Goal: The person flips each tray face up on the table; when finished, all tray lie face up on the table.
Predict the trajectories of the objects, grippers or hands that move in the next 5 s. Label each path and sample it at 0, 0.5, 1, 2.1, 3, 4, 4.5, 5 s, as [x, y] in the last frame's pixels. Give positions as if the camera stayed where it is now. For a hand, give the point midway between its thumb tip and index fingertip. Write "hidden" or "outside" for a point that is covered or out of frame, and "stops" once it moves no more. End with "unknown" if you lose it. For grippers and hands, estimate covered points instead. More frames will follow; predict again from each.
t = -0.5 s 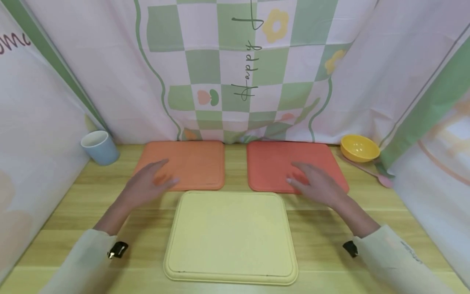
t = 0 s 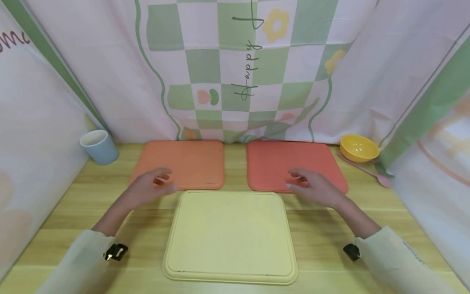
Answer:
yellow tray: [231, 236] [231, 236] [231, 236] [230, 235] [230, 235] [228, 221] [229, 196] [227, 180]
left hand: [184, 178] [189, 196] [190, 205] [191, 199] [193, 197] [188, 179] [177, 158] [173, 150]
right hand: [298, 177] [296, 193] [294, 201] [289, 199] [286, 195] [285, 175] [292, 153] [297, 146]

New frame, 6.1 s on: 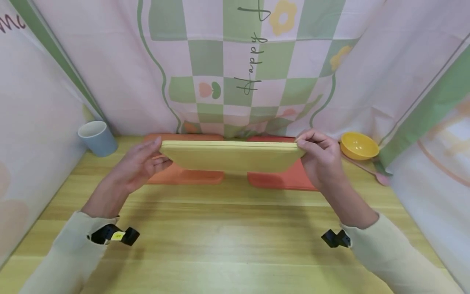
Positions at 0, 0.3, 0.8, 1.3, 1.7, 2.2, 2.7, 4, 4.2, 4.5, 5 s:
yellow tray: [231, 156] [230, 154] [234, 154] [231, 156] [230, 156] [230, 163] [231, 166] [228, 188] [228, 189] [226, 193] [225, 197]
left hand: [175, 143] [169, 149] [177, 154] [179, 143] [185, 141] [185, 148] [186, 154] [186, 165] [187, 165] [185, 166] [185, 172]
right hand: [308, 142] [301, 141] [294, 143] [291, 150] [291, 147] [293, 151] [293, 151] [289, 164] [289, 165] [287, 169] [286, 173]

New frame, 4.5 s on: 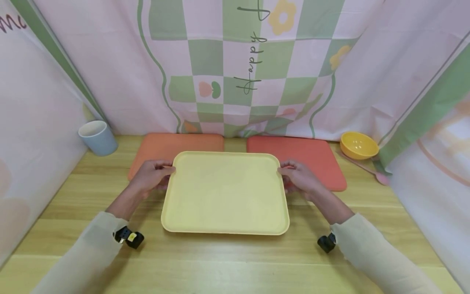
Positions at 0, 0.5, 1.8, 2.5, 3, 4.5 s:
yellow tray: [226, 192] [225, 196] [223, 212] [224, 226] stops
left hand: [185, 165] [185, 171] [183, 187] [182, 198] [182, 198] [203, 171]
right hand: [287, 169] [285, 172] [285, 189] [288, 202] [287, 202] [300, 172]

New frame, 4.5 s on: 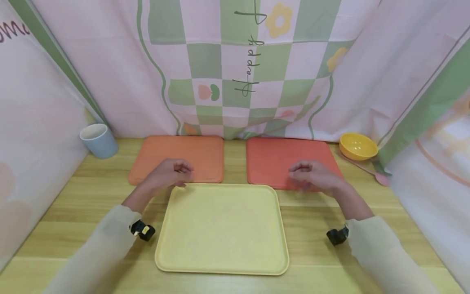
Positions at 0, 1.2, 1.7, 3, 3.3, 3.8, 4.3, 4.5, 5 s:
left hand: [202, 173] [228, 157] [239, 152] [252, 156] [253, 156] [255, 156] stops
right hand: [300, 173] [318, 154] [326, 150] [343, 153] stops

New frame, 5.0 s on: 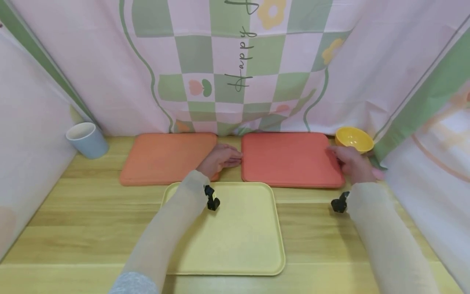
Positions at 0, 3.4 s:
red tray: [290, 159] [282, 141]
left hand: [251, 154] [238, 113]
right hand: [337, 149] [345, 106]

